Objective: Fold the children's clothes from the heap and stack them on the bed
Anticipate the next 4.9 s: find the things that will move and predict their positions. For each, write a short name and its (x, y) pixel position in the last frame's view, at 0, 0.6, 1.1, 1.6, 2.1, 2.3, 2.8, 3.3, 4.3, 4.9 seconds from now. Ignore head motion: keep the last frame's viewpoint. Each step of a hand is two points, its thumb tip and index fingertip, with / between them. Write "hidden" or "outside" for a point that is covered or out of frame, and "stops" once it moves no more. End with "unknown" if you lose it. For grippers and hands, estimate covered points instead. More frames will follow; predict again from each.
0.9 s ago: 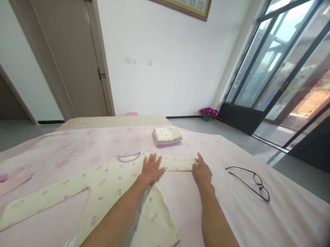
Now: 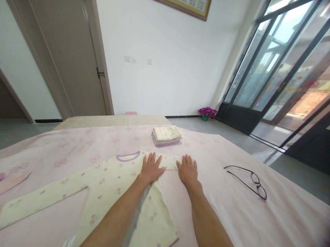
cream long-sleeved child's shirt with purple collar: (126, 189) (128, 190) (126, 196) (121, 204) (120, 202) (120, 204) (117, 207) (117, 206) (126, 197) (127, 196)
right hand: (178, 162)/(183, 156) (177, 162)/(181, 155) (171, 170)/(172, 159) (162, 203)/(162, 187) (165, 207)/(164, 193) (164, 210)/(163, 197) outside outside (133, 165)/(138, 155) (136, 160)/(139, 151)

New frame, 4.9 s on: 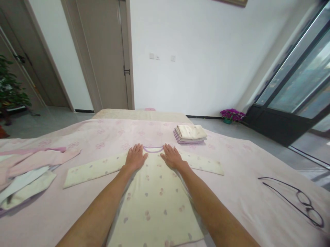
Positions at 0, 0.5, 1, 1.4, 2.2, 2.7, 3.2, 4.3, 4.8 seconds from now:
left hand: (147, 154)/(142, 146) (146, 154)/(142, 146) (146, 155)/(144, 148) (150, 168)/(144, 158) (143, 170)/(139, 160) (135, 172)/(132, 161) (111, 171)/(108, 162) (93, 169)/(89, 162) (79, 171)/(76, 164)
right hand: (162, 154)/(164, 146) (159, 161)/(162, 152) (166, 160)/(167, 151) (166, 160)/(167, 151) (171, 161)/(175, 153) (172, 161)/(176, 153) (172, 161)/(176, 153) (163, 153)/(166, 146) (148, 162)/(151, 150)

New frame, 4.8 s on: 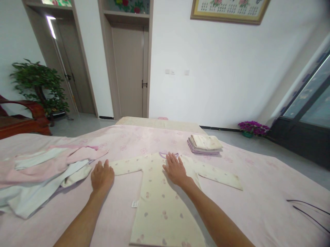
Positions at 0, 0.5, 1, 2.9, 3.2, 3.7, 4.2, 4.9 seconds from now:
cream long-sleeved child's shirt with purple collar: (168, 189) (169, 190) (168, 194) (176, 193) (177, 191) stops
left hand: (109, 167)/(106, 161) (106, 168)/(101, 159) (155, 188)/(154, 174) (163, 161)/(162, 163) (163, 159)/(162, 161) (157, 157)/(156, 158) (154, 179)/(151, 189) (162, 231)/(168, 235)
right hand: (165, 166)/(167, 156) (157, 177)/(157, 166) (157, 177)/(157, 173) (174, 184)/(166, 183) (168, 203)/(161, 202) (165, 206)/(159, 205) (169, 196)/(164, 197) (163, 212)/(159, 209)

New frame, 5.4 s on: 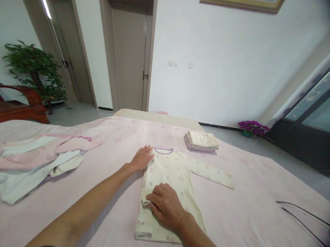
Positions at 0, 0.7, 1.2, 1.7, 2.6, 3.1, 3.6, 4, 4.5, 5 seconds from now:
left hand: (153, 155)/(153, 149) (152, 157)/(152, 149) (162, 165)/(160, 156) (161, 167)/(161, 158) (144, 161)/(148, 159) (151, 166)/(158, 164) (155, 171)/(162, 167) (153, 169)/(153, 173) (148, 156)/(151, 152) (151, 156)/(154, 150)
right hand: (150, 205)/(148, 202) (146, 210)/(150, 211) (148, 208)/(149, 209) (148, 210)/(150, 211) (184, 165)/(181, 170) (192, 158)/(190, 160) (166, 177)/(163, 179) (160, 186)/(156, 188) (151, 198)/(148, 197) (148, 203)/(148, 204)

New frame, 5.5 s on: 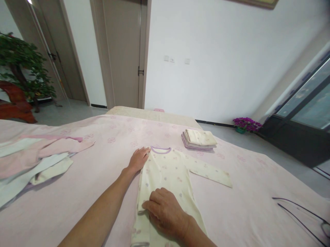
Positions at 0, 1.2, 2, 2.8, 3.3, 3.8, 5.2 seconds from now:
cream long-sleeved child's shirt with purple collar: (163, 187) (163, 187) (164, 190) (163, 188) (167, 194) (164, 193) (160, 188)
left hand: (147, 155)/(152, 150) (160, 169)/(158, 158) (157, 176)/(158, 163) (157, 214)/(162, 192) (176, 169)/(175, 164) (164, 158)/(164, 155) (169, 196)/(179, 196)
right hand: (151, 210)/(146, 211) (145, 221)/(149, 218) (148, 228)/(147, 222) (228, 176)/(227, 174) (181, 165)/(179, 163) (196, 197)/(194, 184) (179, 157)/(176, 155)

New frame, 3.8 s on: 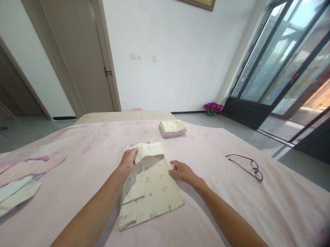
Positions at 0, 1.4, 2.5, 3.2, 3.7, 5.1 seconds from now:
left hand: (140, 150)/(140, 148) (148, 178)/(156, 175) (160, 192)/(159, 192) (160, 190)/(163, 189) (125, 164)/(129, 159) (124, 166)/(126, 159)
right hand: (172, 173)/(170, 164) (155, 146)/(153, 145) (152, 145)/(153, 144) (156, 139)/(155, 141) (146, 151)/(145, 152) (132, 144)/(132, 145)

